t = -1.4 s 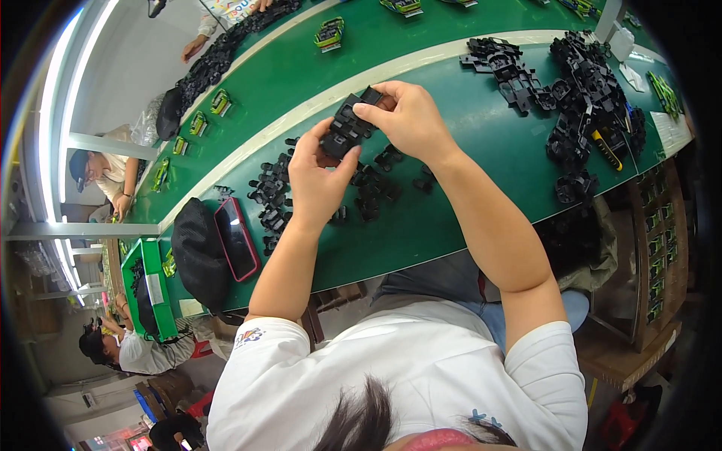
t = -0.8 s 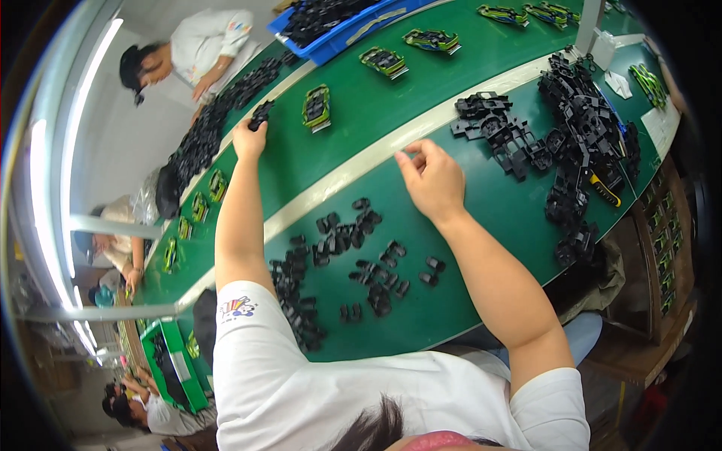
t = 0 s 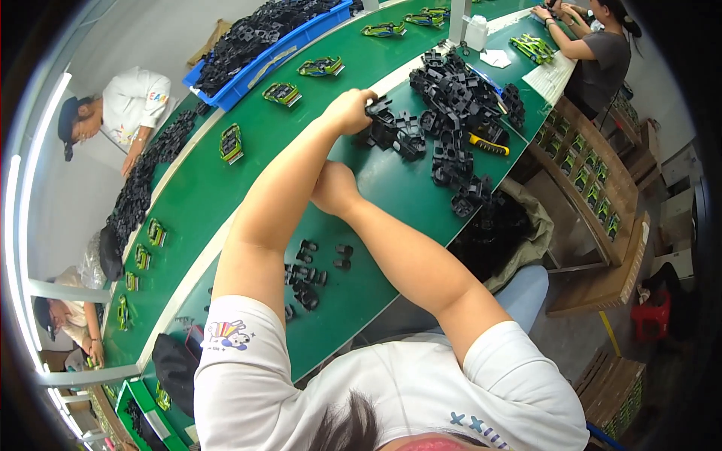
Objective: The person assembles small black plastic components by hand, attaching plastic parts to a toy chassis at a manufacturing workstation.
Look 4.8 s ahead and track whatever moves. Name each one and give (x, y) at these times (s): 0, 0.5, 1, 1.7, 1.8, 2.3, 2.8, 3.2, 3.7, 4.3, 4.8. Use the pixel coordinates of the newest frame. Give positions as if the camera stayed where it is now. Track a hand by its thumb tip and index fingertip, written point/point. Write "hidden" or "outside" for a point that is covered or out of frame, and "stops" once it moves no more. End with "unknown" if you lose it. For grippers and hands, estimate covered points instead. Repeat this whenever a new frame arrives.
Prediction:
black plastic toy chassis: (380, 110) (257, 221) (270, 247) (268, 257) (267, 256) (257, 252) (257, 251) (262, 253) stops
small black plastic seat piece: (343, 257) (343, 257) (345, 248) (264, 259) (263, 259) hidden hidden hidden hidden hidden hidden
left hand: (367, 115)/(374, 94) (267, 234)/(243, 204) (283, 261)/(263, 236) (291, 265)/(272, 239) (287, 262)/(267, 235) (280, 260)/(253, 235) (279, 260)/(250, 236) (284, 263)/(256, 239) (284, 262)/(252, 242) stops
right hand: (303, 175)/(309, 175) (345, 254)/(352, 231) (351, 252)/(347, 225) (289, 260)/(250, 244) (286, 258)/(254, 240) (273, 247)/(253, 227) (272, 241)/(259, 225) (263, 230)/(258, 223) (268, 237)/(265, 228) (264, 233)/(263, 226) (271, 240)/(265, 231)

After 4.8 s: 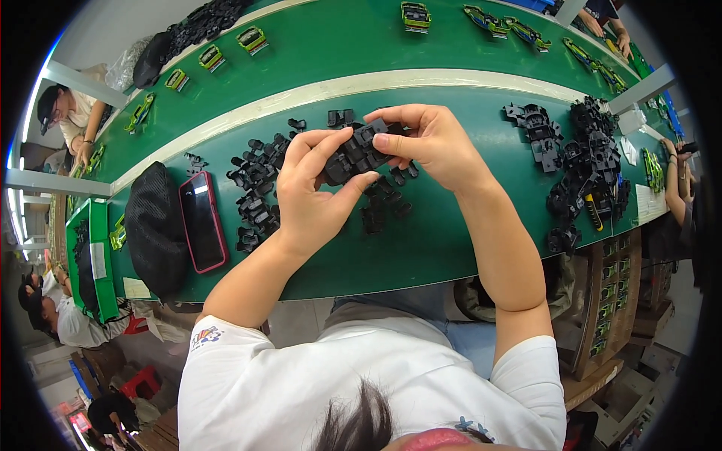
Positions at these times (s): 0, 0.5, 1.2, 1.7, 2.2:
black plastic toy chassis: (360, 151) (355, 148) outside outside hidden
left hand: (369, 176)/(351, 129) (363, 171)/(346, 127) (329, 7)/outside outside (524, 132)/(538, 130)
right hand: (375, 137)/(366, 123) (373, 141)/(364, 123) (415, 96)/(418, 95) (414, 96)/(417, 97) (404, 95)/(412, 76)

